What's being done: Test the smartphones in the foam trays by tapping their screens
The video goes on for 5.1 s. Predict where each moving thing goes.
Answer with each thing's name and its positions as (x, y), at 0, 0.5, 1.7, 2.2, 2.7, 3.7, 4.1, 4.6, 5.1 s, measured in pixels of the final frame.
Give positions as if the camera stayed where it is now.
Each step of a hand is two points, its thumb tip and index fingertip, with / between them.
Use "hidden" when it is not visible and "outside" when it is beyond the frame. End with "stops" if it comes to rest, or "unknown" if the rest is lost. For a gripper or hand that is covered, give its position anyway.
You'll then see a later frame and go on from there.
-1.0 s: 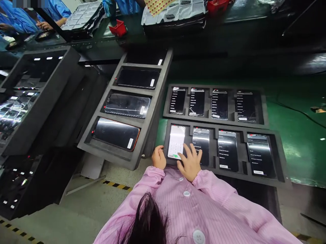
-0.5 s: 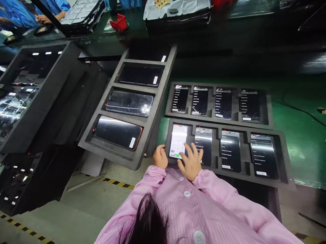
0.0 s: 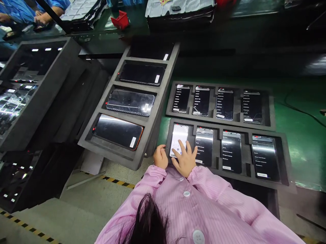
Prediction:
left hand: (162, 149)/(165, 146) (162, 150)/(165, 146) (162, 149)/(164, 146) (168, 146)/(168, 137) (170, 153)/(174, 147) (170, 150)/(169, 140) (170, 147)/(168, 137) (168, 145)/(165, 136) (165, 144)/(163, 138)
right hand: (173, 158)/(173, 151) (174, 160)/(174, 153) (188, 160)/(187, 158) (206, 160)/(204, 159) (209, 162)/(208, 160) (216, 167)/(218, 172) (236, 167)/(237, 171) (265, 167)/(263, 170) (261, 149)/(256, 142)

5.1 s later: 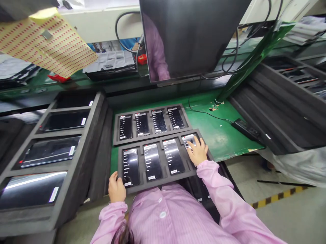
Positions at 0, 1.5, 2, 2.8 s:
right hand: (189, 148)/(187, 143) (143, 162)/(142, 159) (131, 166)/(130, 163) (132, 166)/(132, 161)

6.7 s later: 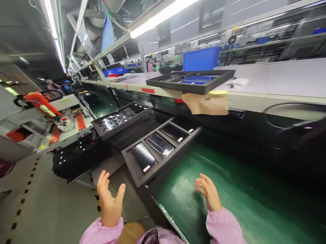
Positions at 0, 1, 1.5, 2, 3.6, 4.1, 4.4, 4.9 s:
gray foam tray of four phones: (160, 147) (164, 147) (159, 160) (159, 160) outside outside (242, 188) (234, 175)
gray foam tray of four phones: hidden hidden hidden hidden hidden hidden (245, 201) (252, 180)
left hand: (122, 184)/(109, 174) (130, 169)/(130, 168) (120, 158)/(124, 160) (115, 168)/(118, 167) (172, 191)/(171, 187) (179, 176)/(176, 179) unknown
right hand: (201, 179)/(200, 176) (198, 121)/(197, 124) (218, 169)/(217, 168) (207, 162)/(205, 162) unknown

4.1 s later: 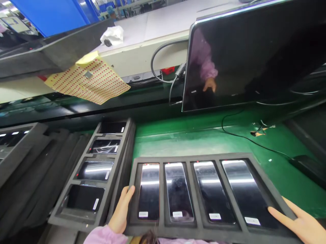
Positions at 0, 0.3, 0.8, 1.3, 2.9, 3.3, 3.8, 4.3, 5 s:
gray foam tray of four phones: (195, 193) (183, 145) (177, 136) (182, 154) (87, 175) stops
gray foam tray of four phones: hidden (185, 167) (181, 145) (177, 132) stops

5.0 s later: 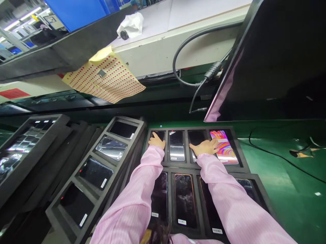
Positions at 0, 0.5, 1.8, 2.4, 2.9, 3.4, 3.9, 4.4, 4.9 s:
left hand: (163, 141)/(152, 133) (163, 142)/(153, 135) (164, 197)/(157, 181) (165, 190)/(155, 176) (166, 187)/(157, 175) (197, 197)/(181, 178) (194, 196)/(180, 174) (192, 192)/(181, 171) (188, 190)/(176, 169)
right hand: (191, 143)/(205, 141) (178, 145)/(185, 142) (206, 197)/(223, 191) (204, 197)/(222, 196) (224, 199)/(250, 199) (235, 201)/(256, 203) (235, 200)/(251, 199) (267, 211)/(274, 210) (255, 214)/(264, 206)

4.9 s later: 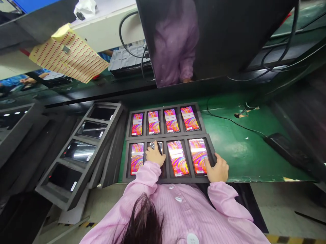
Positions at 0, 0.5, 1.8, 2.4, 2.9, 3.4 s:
left hand: (163, 155)/(154, 142) (144, 164)/(145, 158) (142, 171)/(145, 165) (152, 156)/(154, 158) (153, 155)/(158, 153) (145, 159)/(149, 158)
right hand: (206, 158)/(215, 153) (203, 167)/(207, 161) (180, 166)/(181, 164) (196, 152)/(197, 144) (182, 118)/(185, 112) (159, 128)/(156, 120)

